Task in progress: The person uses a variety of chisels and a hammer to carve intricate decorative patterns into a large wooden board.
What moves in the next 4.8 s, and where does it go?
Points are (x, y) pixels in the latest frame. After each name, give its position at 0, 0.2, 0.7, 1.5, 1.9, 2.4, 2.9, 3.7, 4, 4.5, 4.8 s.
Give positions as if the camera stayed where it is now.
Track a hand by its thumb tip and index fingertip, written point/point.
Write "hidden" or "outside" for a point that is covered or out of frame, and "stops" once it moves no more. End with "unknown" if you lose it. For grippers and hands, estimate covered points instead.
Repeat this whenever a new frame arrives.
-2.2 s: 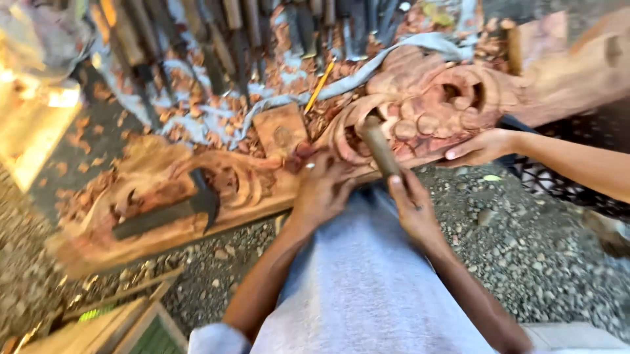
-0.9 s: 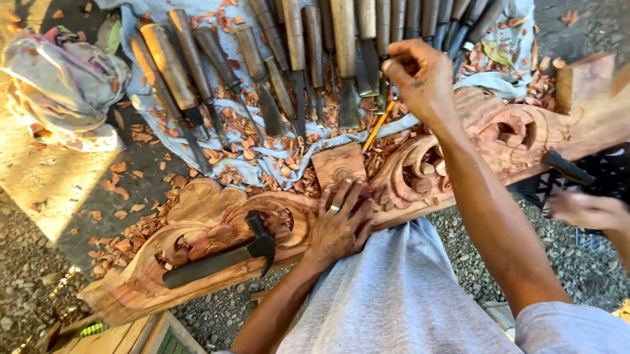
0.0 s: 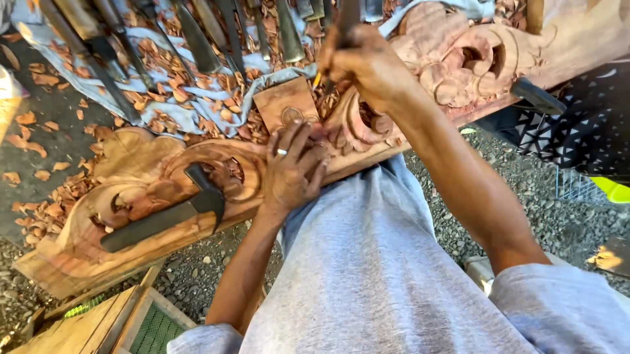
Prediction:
narrow chisel with dark brown handle: (343, 34) (409, 48) (386, 191) (382, 166) (377, 168) (361, 153) (368, 165) (367, 153) (366, 153) (371, 156) (368, 150)
left hand: (324, 164)/(323, 148) (338, 156)/(334, 139) (365, 208)/(359, 188) (398, 183)/(396, 184) (392, 187)/(388, 185) (375, 184)/(376, 179) (380, 184)/(378, 183) (379, 180)/(376, 179) (375, 174)/(373, 171) (383, 179)/(380, 174) (380, 175)/(374, 174)
right hand: (334, 68)/(330, 62) (393, 76)/(382, 67) (392, 206)/(373, 176) (385, 181)/(383, 173) (374, 185)/(379, 177) (354, 167)/(358, 167) (368, 185)/(372, 172) (367, 173)/(370, 162) (364, 174)/(362, 165) (374, 173)/(376, 165) (363, 167)/(368, 160)

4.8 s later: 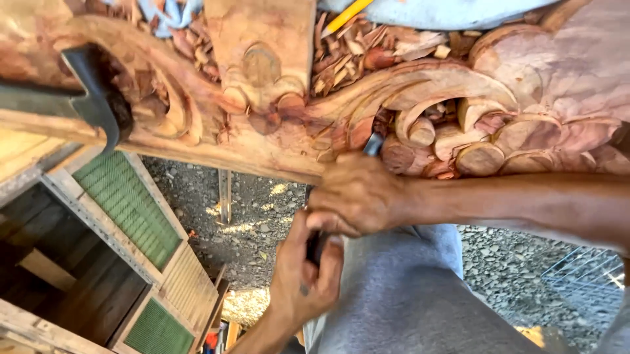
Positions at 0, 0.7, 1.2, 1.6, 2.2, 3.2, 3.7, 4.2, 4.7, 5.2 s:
narrow chisel with dark brown handle: (339, 204) (335, 221) (334, 188) (332, 189) (334, 189) (331, 188) (334, 180) (323, 191) (319, 189) (330, 214)
left hand: (332, 239)/(326, 233) (337, 249)/(336, 235) (324, 230)/(324, 220) (320, 213)/(310, 198) (322, 213)/(313, 201) (323, 213)/(319, 202) (326, 207)/(328, 189) (317, 219)/(308, 210) (306, 204)/(298, 196) (331, 249)/(318, 239)
right hand: (312, 221)/(333, 206) (328, 265)/(336, 225) (307, 204)/(331, 194) (298, 215)/(329, 207) (317, 182)/(338, 196) (318, 173)/(330, 183) (321, 159)/(319, 173) (291, 191)/(305, 193) (293, 176)/(307, 183) (304, 232)/(332, 221)

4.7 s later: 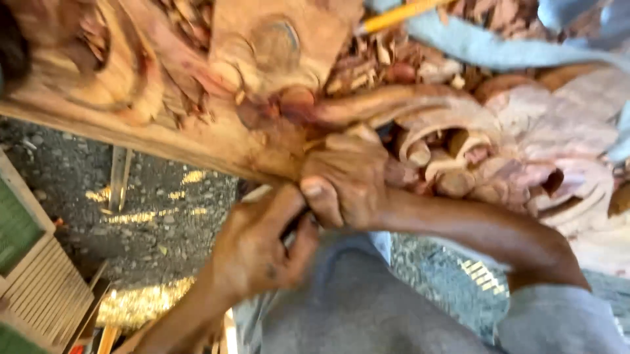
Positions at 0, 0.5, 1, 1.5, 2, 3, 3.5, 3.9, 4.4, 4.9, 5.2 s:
narrow chisel with dark brown handle: (330, 192) (331, 218) (334, 202) (334, 217) (340, 214) (341, 197) (339, 220) (340, 210) (344, 221) (341, 218) (349, 232)
left hand: (310, 208)/(304, 200) (330, 255)/(315, 245) (316, 231)/(300, 232) (335, 252)/(320, 251) (336, 243)/(322, 236) (326, 231)/(317, 225) (335, 261)/(333, 258) (341, 251)/(335, 250) (345, 268)/(345, 261) (339, 258)/(340, 250) (346, 270)/(348, 263)
right hand: (309, 178)/(311, 183) (309, 241)/(334, 225) (306, 219)/(320, 206) (315, 249)/(329, 225) (318, 249)/(331, 221) (323, 234)/(325, 202) (327, 264)/(338, 229) (325, 253)/(339, 222) (338, 266)/(343, 229) (338, 261)/(334, 227) (346, 270)/(349, 240)

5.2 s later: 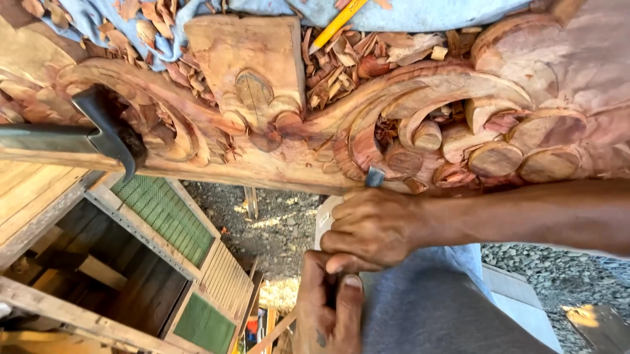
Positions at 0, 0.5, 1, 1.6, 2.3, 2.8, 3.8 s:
narrow chisel with dark brown handle: (348, 244) (352, 247) (356, 245) (335, 268) (428, 323) (572, 332) (316, 308)
left hand: (347, 276)/(349, 271) (357, 280)/(357, 273) (360, 276)/(355, 270) (319, 290)/(319, 284) (420, 222)/(441, 159) (408, 236)/(427, 173) (258, 202)/(272, 178)
right hand: (332, 274)/(349, 250) (336, 277)/(354, 255) (337, 275)/(354, 251) (331, 297)/(311, 250) (451, 323)/(426, 306) (626, 349)/(559, 307) (331, 329)/(321, 300)

